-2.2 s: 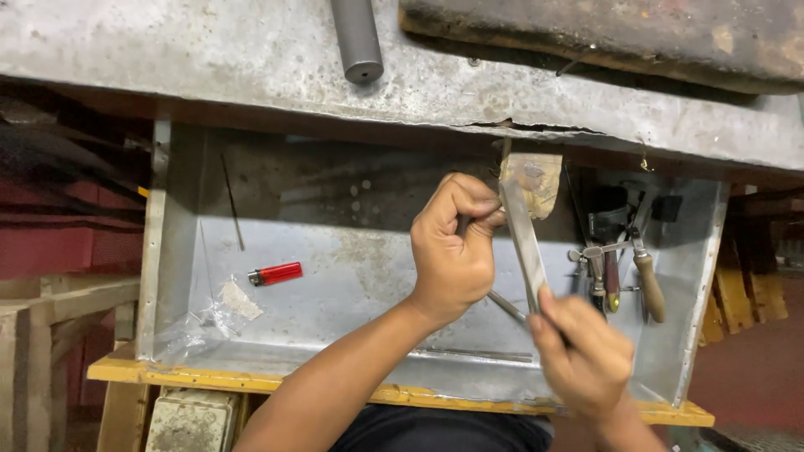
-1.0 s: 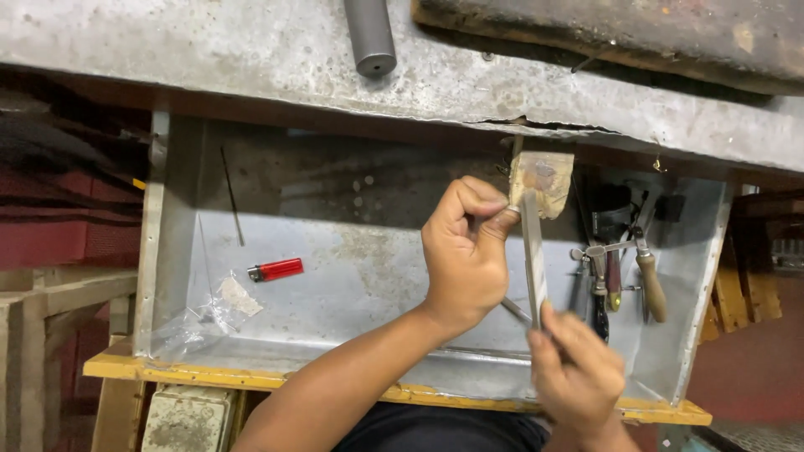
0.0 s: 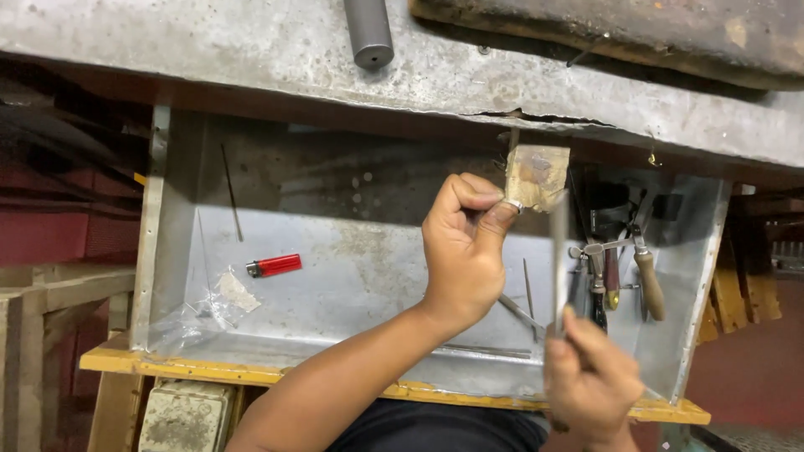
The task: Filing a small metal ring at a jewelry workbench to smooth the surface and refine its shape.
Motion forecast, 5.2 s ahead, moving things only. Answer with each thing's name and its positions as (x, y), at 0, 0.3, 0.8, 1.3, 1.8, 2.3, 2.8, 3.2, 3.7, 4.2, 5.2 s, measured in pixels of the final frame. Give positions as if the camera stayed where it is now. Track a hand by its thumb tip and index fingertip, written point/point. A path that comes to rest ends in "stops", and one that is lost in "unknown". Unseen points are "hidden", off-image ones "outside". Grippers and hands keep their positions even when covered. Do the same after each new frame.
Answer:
flat steel hand file: (559, 276) (528, 223) (535, 267) (536, 287) (564, 266) (570, 225) (522, 209) (588, 257) (561, 255) (560, 254) (545, 278)
left hand: (507, 202)/(492, 210) (499, 200)/(493, 222) (500, 202)/(495, 221) (507, 204)/(499, 219) (505, 203)/(497, 218) (502, 199)/(498, 219) (489, 202)/(493, 230) (517, 227)/(503, 228) (543, 230)/(518, 212) (514, 221)/(516, 207) (517, 219)/(512, 205)
right hand: (555, 342)/(569, 315) (534, 299)/(546, 272) (539, 329)/(553, 307) (536, 351)/(552, 324) (561, 337)/(569, 311) (571, 305)/(581, 281) (553, 288)/(559, 256) (578, 331)/(595, 300) (553, 324)/(568, 293) (551, 322)/(568, 290) (556, 348)/(560, 306)

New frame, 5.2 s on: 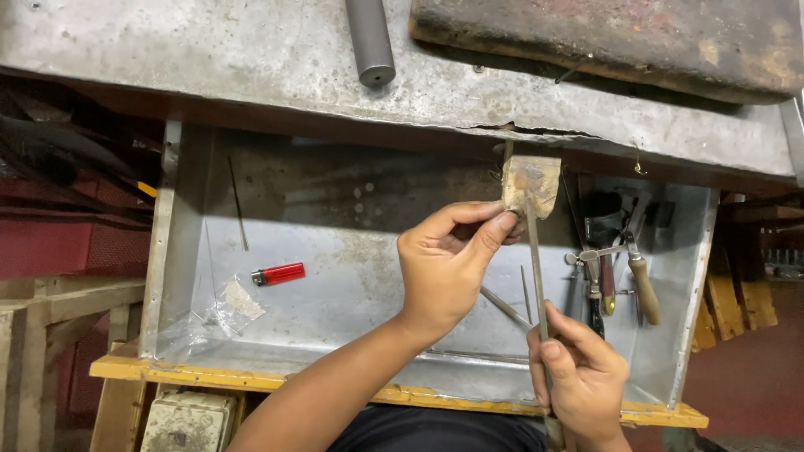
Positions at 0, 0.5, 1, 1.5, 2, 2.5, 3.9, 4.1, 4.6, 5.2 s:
flat steel hand file: (538, 279) (533, 283) (527, 286) (573, 242) (518, 209) (519, 223) (559, 224) (528, 288) (563, 252) (577, 238)
small silver ring: (514, 215) (512, 215) (507, 210) (504, 209) (500, 207) (502, 206) (503, 208) stops
left hand: (508, 221)/(503, 208) (514, 224)/(499, 211) (505, 213)/(490, 210) (503, 208)/(486, 212) (501, 204)/(484, 214) stops
right hand: (549, 347)/(552, 306) (544, 352)/(547, 310) (531, 352)/(542, 319) (566, 330)/(576, 297) (538, 280)/(551, 253) (525, 290)/(535, 266) (554, 308)/(573, 276) (529, 347)/(543, 319) (556, 334)/(566, 304) (568, 321)/(580, 293)

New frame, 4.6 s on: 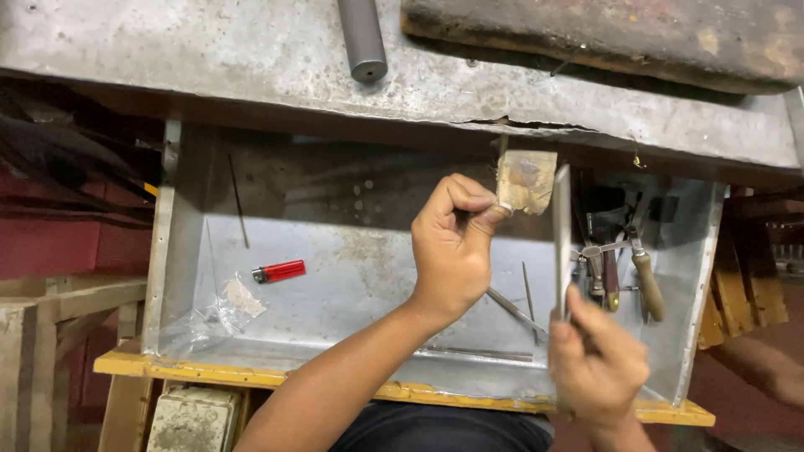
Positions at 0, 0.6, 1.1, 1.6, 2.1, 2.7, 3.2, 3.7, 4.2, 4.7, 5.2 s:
flat steel hand file: (563, 249) (576, 234) (514, 210) (522, 228) (527, 281) (530, 279) (536, 275) (538, 285) (517, 215) (523, 245) (527, 281)
right hand: (556, 331)/(565, 300) (567, 318)/(579, 290) (536, 286)/(548, 254) (529, 301)/(538, 272) (527, 338)/(541, 312) (531, 339)/(546, 313) (535, 343)/(548, 314) (539, 352)/(550, 316) (526, 285)/(538, 256) (523, 311)/(535, 286) (523, 342)/(539, 315)

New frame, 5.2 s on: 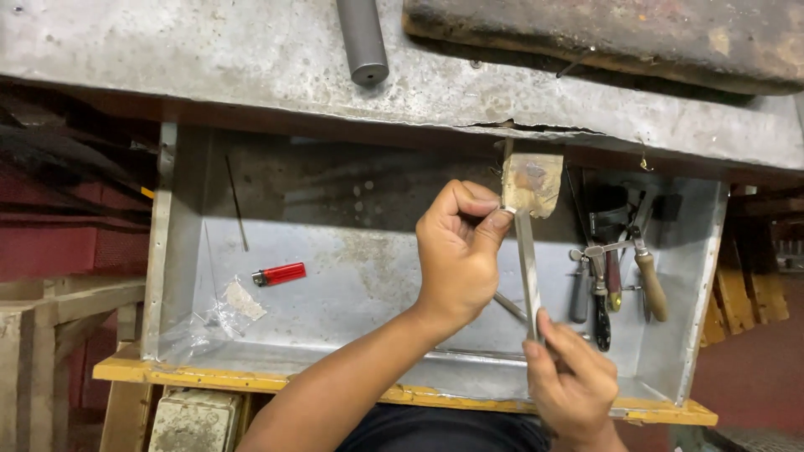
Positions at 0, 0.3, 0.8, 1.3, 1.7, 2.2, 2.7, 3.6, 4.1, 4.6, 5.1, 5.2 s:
flat steel hand file: (530, 282) (519, 207) (524, 221) (532, 267) (549, 279) (562, 228) (514, 209) (541, 284) (572, 251) (523, 213) (510, 216) (523, 218)
left hand: (504, 210)/(489, 217) (498, 209)/(484, 223) (490, 215)/(488, 229) (503, 210)/(492, 223) (502, 211)/(489, 224) (494, 211)/(488, 228) (487, 211)/(485, 231) (492, 212)/(494, 226) (494, 213)/(490, 225) (485, 214)/(488, 228) stops
right hand: (526, 344)/(543, 317) (537, 281)/(549, 251) (530, 288)/(543, 262) (530, 331)/(547, 308) (547, 346)/(562, 316) (563, 302)/(578, 279) (529, 283)/(540, 255) (541, 348)/(557, 323) (566, 332)/(586, 301) (543, 288)/(555, 260) (531, 286)/(544, 253) (549, 293)/(559, 262)

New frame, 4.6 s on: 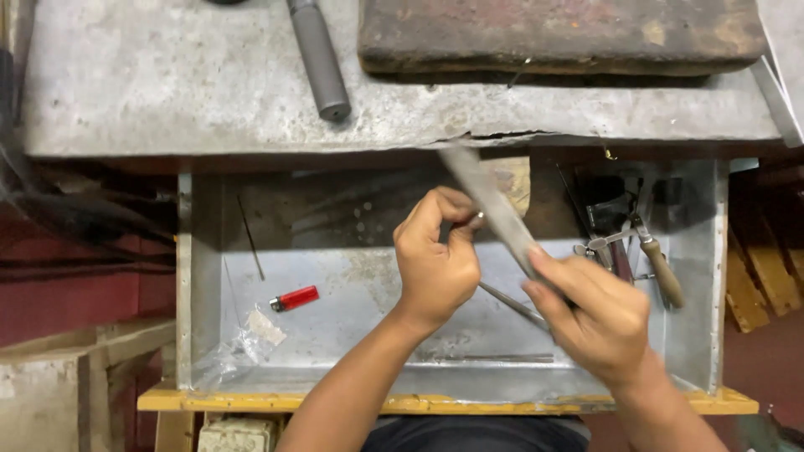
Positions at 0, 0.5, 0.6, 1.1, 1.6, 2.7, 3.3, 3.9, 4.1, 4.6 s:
flat steel hand file: (500, 215) (487, 218) (501, 219) (486, 217) (507, 243) (523, 279) (525, 277) (523, 277) (496, 217) (520, 271)
left hand: (462, 220)/(463, 232) (452, 222)/(459, 239) (458, 221)/(462, 235) (455, 220)/(458, 237) (471, 217)/(465, 235) (478, 214)/(467, 226) (482, 214)/(468, 225) (479, 215)/(467, 225) (458, 219)/(459, 236) (482, 220)/(472, 211)
right hand: (528, 284)/(535, 255) (517, 283)/(522, 250) (536, 288)/(539, 257) (515, 286)/(521, 250) (523, 309)/(533, 280) (536, 339)/(547, 315) (533, 337)/(548, 312) (533, 336)/(546, 309) (521, 284)/(526, 257) (527, 338)/(542, 296)

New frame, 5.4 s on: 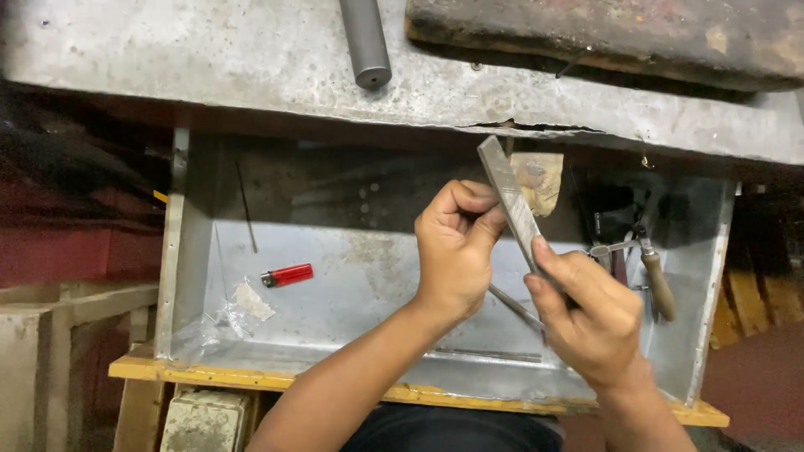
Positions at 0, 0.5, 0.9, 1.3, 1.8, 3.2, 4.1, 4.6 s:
flat steel hand file: (516, 211) (523, 232) (543, 278) (553, 222) (516, 206) (543, 277) (522, 215) (534, 241)
right hand: (534, 276)/(538, 246) (530, 292)/(539, 265) (544, 333)/(559, 305) (561, 285)/(569, 258) (535, 273)/(541, 242) (543, 336)/(557, 306) (533, 278)/(539, 249) (537, 300)/(550, 274)

